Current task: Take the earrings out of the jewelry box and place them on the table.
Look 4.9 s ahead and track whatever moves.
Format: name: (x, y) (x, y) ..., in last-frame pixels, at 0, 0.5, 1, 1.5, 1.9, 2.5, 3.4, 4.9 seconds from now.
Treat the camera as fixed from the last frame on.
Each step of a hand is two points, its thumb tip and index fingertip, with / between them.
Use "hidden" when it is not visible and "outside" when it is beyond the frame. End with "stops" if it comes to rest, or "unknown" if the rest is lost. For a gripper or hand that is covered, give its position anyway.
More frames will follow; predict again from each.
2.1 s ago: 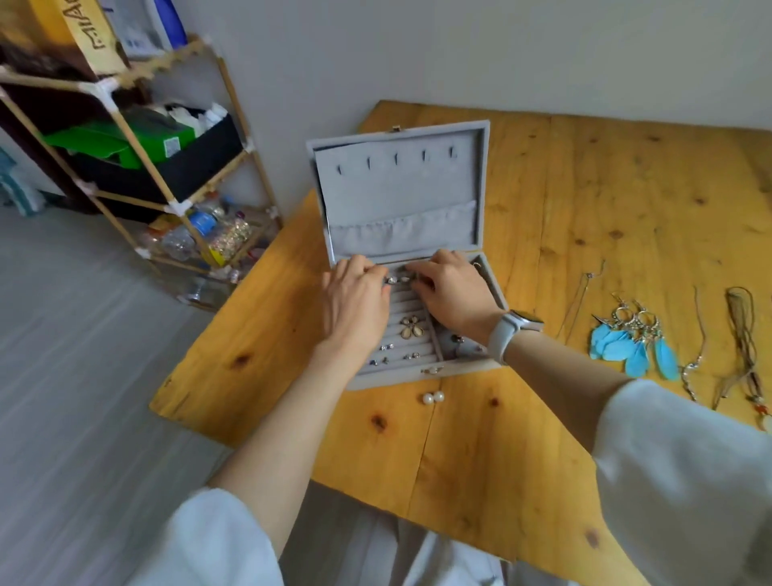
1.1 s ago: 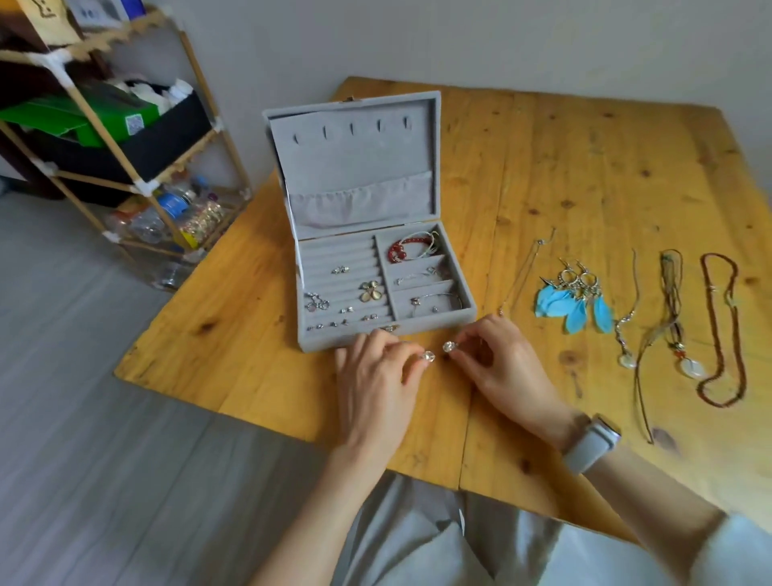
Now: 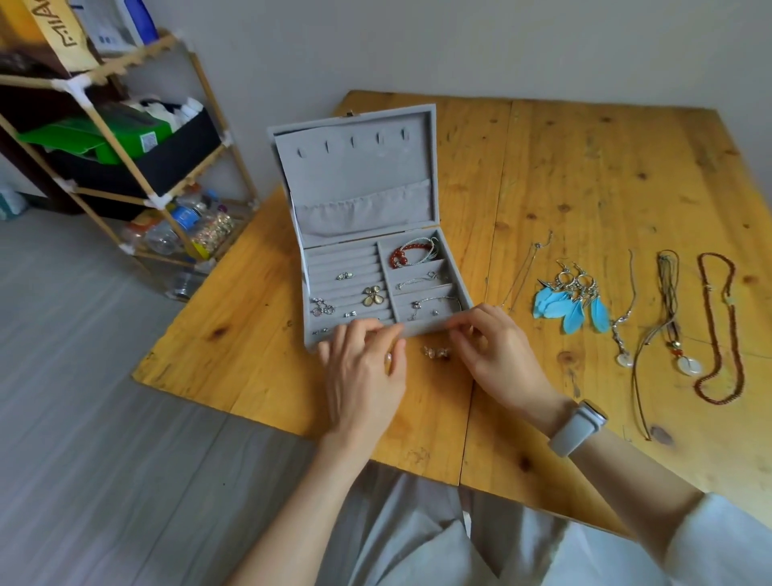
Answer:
small silver bead earring: (340, 277) (340, 277) (340, 272) (402, 336) (473, 359) (486, 351) hidden (477, 353)
small silver bead earring: (349, 274) (349, 274) (359, 271) (465, 310) (486, 356) (491, 355) hidden (482, 356)
silver openwork earring: (316, 308) (316, 308) (316, 308) (316, 308) (316, 308) (316, 308) (317, 303) (381, 384)
silver openwork earring: (327, 308) (327, 308) (327, 308) (327, 308) (327, 308) (327, 308) (327, 308) (390, 380)
left hand: (395, 336)/(396, 322) (327, 289)/(327, 273) (340, 276)/(341, 271) (408, 336)/(406, 337) (469, 363)/(467, 358) (478, 352)/(480, 341) (309, 304)/(311, 291) (369, 381)/(372, 372)
right hand: (453, 329)/(444, 322) (352, 267)/(342, 254) (364, 268)/(364, 264) (465, 316)/(461, 315) (488, 350)/(486, 348) (497, 346)/(493, 340) (351, 287)/(341, 283) (396, 373)/(400, 373)

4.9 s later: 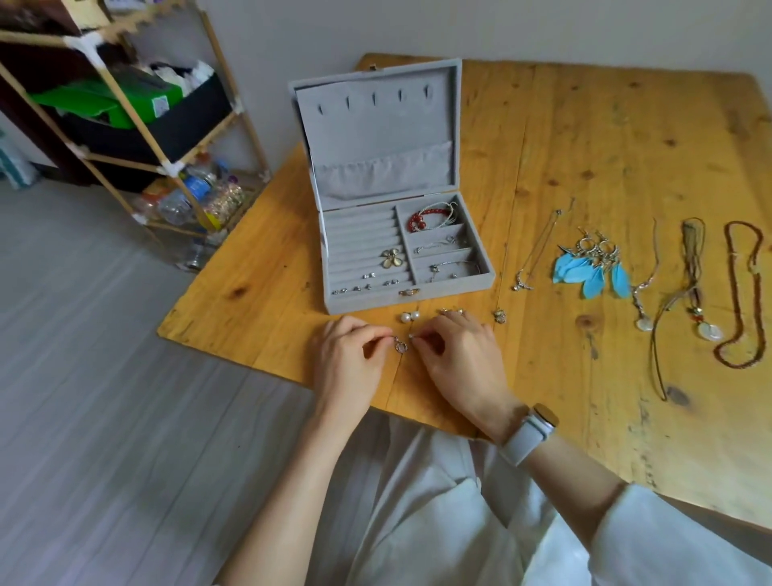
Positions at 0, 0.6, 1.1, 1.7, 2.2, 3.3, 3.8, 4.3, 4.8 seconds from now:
gold petal earring: (387, 259) (387, 259) (387, 257) (382, 262) (429, 376) (432, 346) stops
gold petal earring: (397, 257) (397, 257) (397, 257) (419, 255) (453, 376) (443, 347) stops
tiny stud earring: (364, 275) (364, 275) (364, 275) (364, 275) (364, 275) hidden (364, 273) (366, 274) (458, 330)
tiny stud earring: (373, 274) (373, 274) (373, 274) (373, 274) (373, 274) hidden (379, 264) (388, 253) (483, 331)
left hand: (388, 342)/(391, 332) (369, 278)/(370, 268) (381, 253)/(385, 238) (377, 258)/(379, 253) (428, 353)/(432, 355) (335, 283)/(338, 269) (365, 278)/(365, 273) (370, 266)/(371, 268) (462, 328)/(456, 329)
right hand: (415, 333)/(419, 334) (420, 279)/(414, 275) (398, 245)/(394, 238) (425, 241)/(422, 246) (458, 357)/(452, 360) (372, 263)/(365, 257) (383, 259)/(381, 262) (389, 250)/(388, 253) (483, 333)/(482, 333)

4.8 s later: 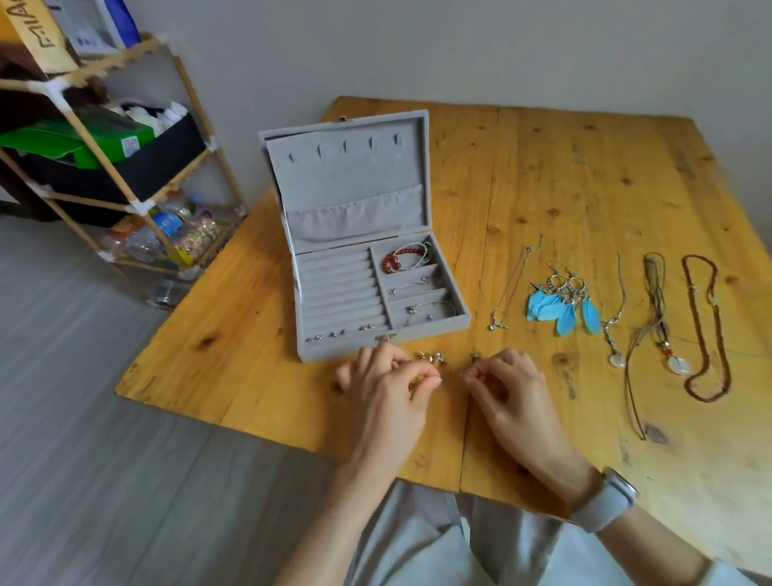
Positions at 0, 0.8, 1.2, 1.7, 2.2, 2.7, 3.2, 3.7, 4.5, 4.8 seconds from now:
small silver stud earring: (309, 338) (309, 338) hidden hidden hidden (317, 345) (321, 335) (445, 393) hidden hidden
small silver stud earring: (317, 336) (317, 336) (319, 338) (321, 340) (383, 320) (463, 361) (432, 351) (483, 375) hidden hidden
left hand: (443, 376)/(437, 376) (411, 367)/(416, 356) (299, 339)/(304, 325) (305, 342)/(303, 329) (303, 323)/(313, 326) (313, 347)/(316, 345) (323, 321)/(327, 322) (446, 388)/(437, 391) (404, 353)/(405, 341) (325, 342)/(320, 337)
right hand: (464, 379)/(463, 379) (445, 354)/(436, 352) (329, 318)/(318, 313) (320, 327)/(320, 333) (381, 312)/(382, 318) (458, 359)/(461, 367) (426, 348)/(430, 353) (483, 375)/(478, 378) (493, 345)/(481, 344) (360, 316)/(346, 307)

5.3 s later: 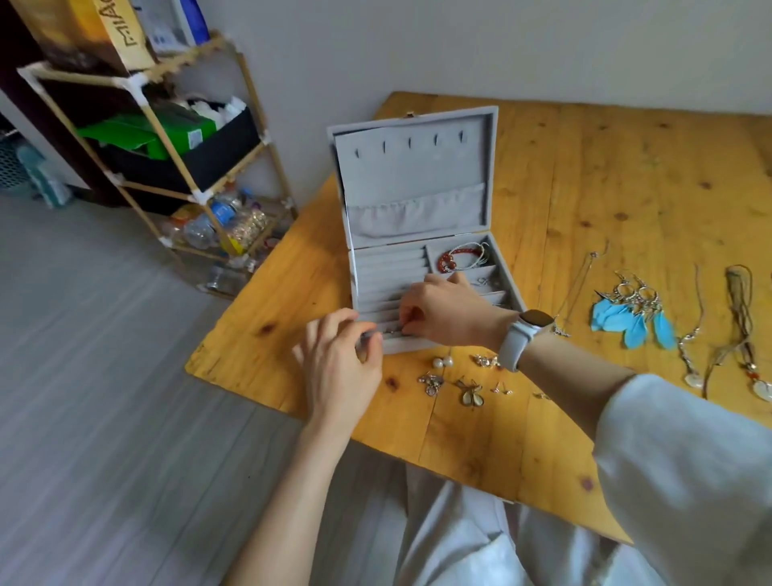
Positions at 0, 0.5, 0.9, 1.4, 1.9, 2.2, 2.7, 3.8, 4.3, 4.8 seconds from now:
silver ball stud earring: hidden (388, 329) (434, 365) (431, 415) stops
silver ball stud earring: (401, 330) (455, 314) (507, 356) (444, 418) stops
small metal stud earring: (418, 326) (418, 326) (418, 326) (418, 326) (418, 326) hidden hidden (428, 334) (464, 413) (464, 417)
small metal stud earring: (427, 325) (427, 325) (427, 325) (427, 325) (427, 325) (426, 325) (424, 326) (493, 386) (483, 416) (473, 415)
left hand: (374, 334)/(374, 329) (392, 324)/(394, 323) (436, 364)/(432, 363) (431, 416)/(428, 412) (385, 347)/(389, 336) (377, 331)/(368, 313) (378, 334)/(376, 327) (425, 332)/(421, 334) (463, 415)/(462, 414) (455, 398)/(456, 393)
right hand: (401, 319)/(401, 317) (452, 308)/(460, 318) (503, 353)/(506, 357) (449, 411)/(450, 417) (453, 334)/(445, 326) (428, 309)/(415, 311) (429, 311)/(428, 319) (491, 384)/(495, 393) (492, 410)/(483, 414) (490, 405)/(478, 402)

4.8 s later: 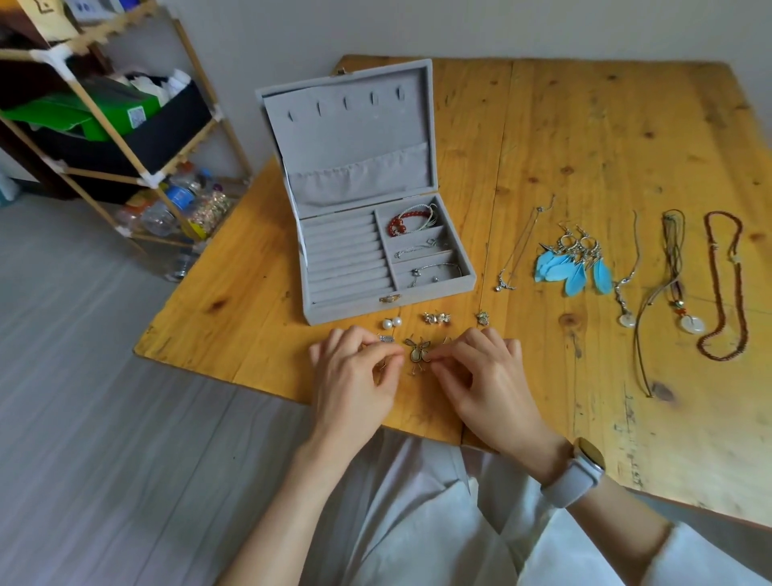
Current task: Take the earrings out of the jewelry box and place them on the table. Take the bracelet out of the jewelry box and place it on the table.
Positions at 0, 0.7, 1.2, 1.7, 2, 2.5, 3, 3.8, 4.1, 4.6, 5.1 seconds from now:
pale cord bracelet with red beads: (416, 216) (416, 216) (406, 221) (408, 213) (461, 195) (515, 215) (605, 247) (685, 372) (713, 357) (646, 369) hidden
red bead bracelet: (407, 222) (407, 222) (407, 222) (407, 222) (407, 222) (417, 221) (428, 183) (610, 354) (596, 354) (576, 354) (557, 353)
left hand: (401, 354)/(405, 351) (377, 284)/(383, 274) (377, 283)/(383, 274) (377, 282)/(383, 273) (378, 248)/(384, 233) (400, 223)/(405, 223) (426, 168)/(437, 174) (610, 355)/(603, 348) (605, 381)/(602, 345) (594, 383)/(583, 336) (526, 298)/(518, 277)
right hand: (434, 357)/(425, 357) (432, 233)/(423, 228) (398, 224)/(419, 221) (417, 206)/(423, 220) (464, 182)/(459, 190) (522, 194)/(521, 205) (617, 228)/(607, 241) (713, 351)/(700, 366) (744, 342)/(737, 352) (634, 392)/(631, 354) (607, 310)/(587, 288)

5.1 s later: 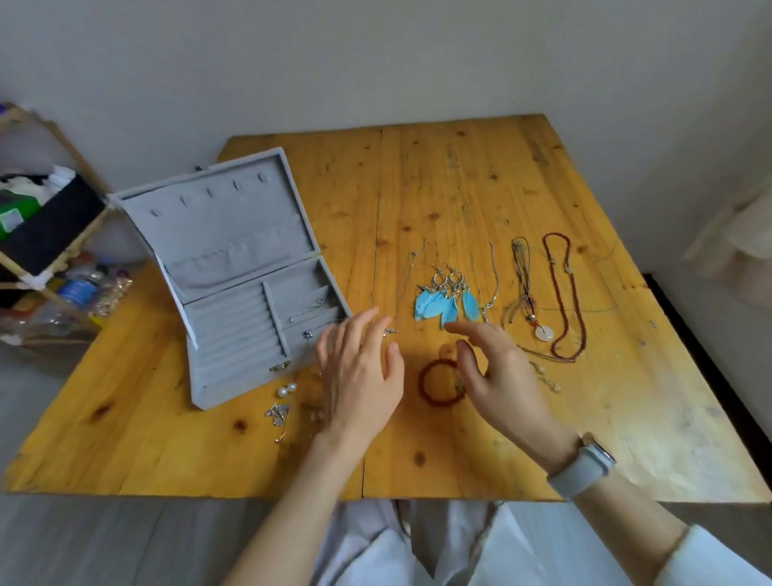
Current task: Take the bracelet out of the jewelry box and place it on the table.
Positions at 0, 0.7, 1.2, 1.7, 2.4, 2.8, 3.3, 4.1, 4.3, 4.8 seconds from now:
thin silver chain bracelet: (308, 312) (284, 314) (253, 290) (446, 336) (581, 402) (565, 406) stops
silver bracelet with beads: (320, 330) (320, 330) (320, 330) (320, 330) (320, 330) (320, 330) (319, 328) (316, 314) (283, 296) (413, 368)
left hand: (392, 340)/(389, 321) (258, 327)/(246, 305) (241, 311)/(243, 292) (421, 366)/(431, 360) (549, 423)/(538, 400) (381, 351)/(385, 344) (257, 348)/(251, 333) (249, 348)/(251, 332) (243, 308)/(258, 293) (411, 388)/(409, 367)
right hand: (456, 338)/(440, 321) (290, 297)/(284, 300) (275, 262)/(273, 269) (465, 317)/(467, 326) (593, 354)/(584, 352) (424, 316)/(414, 314) (329, 307)/(330, 301) (323, 303)/(326, 309) (286, 295)/(284, 297) (421, 332)/(411, 330)

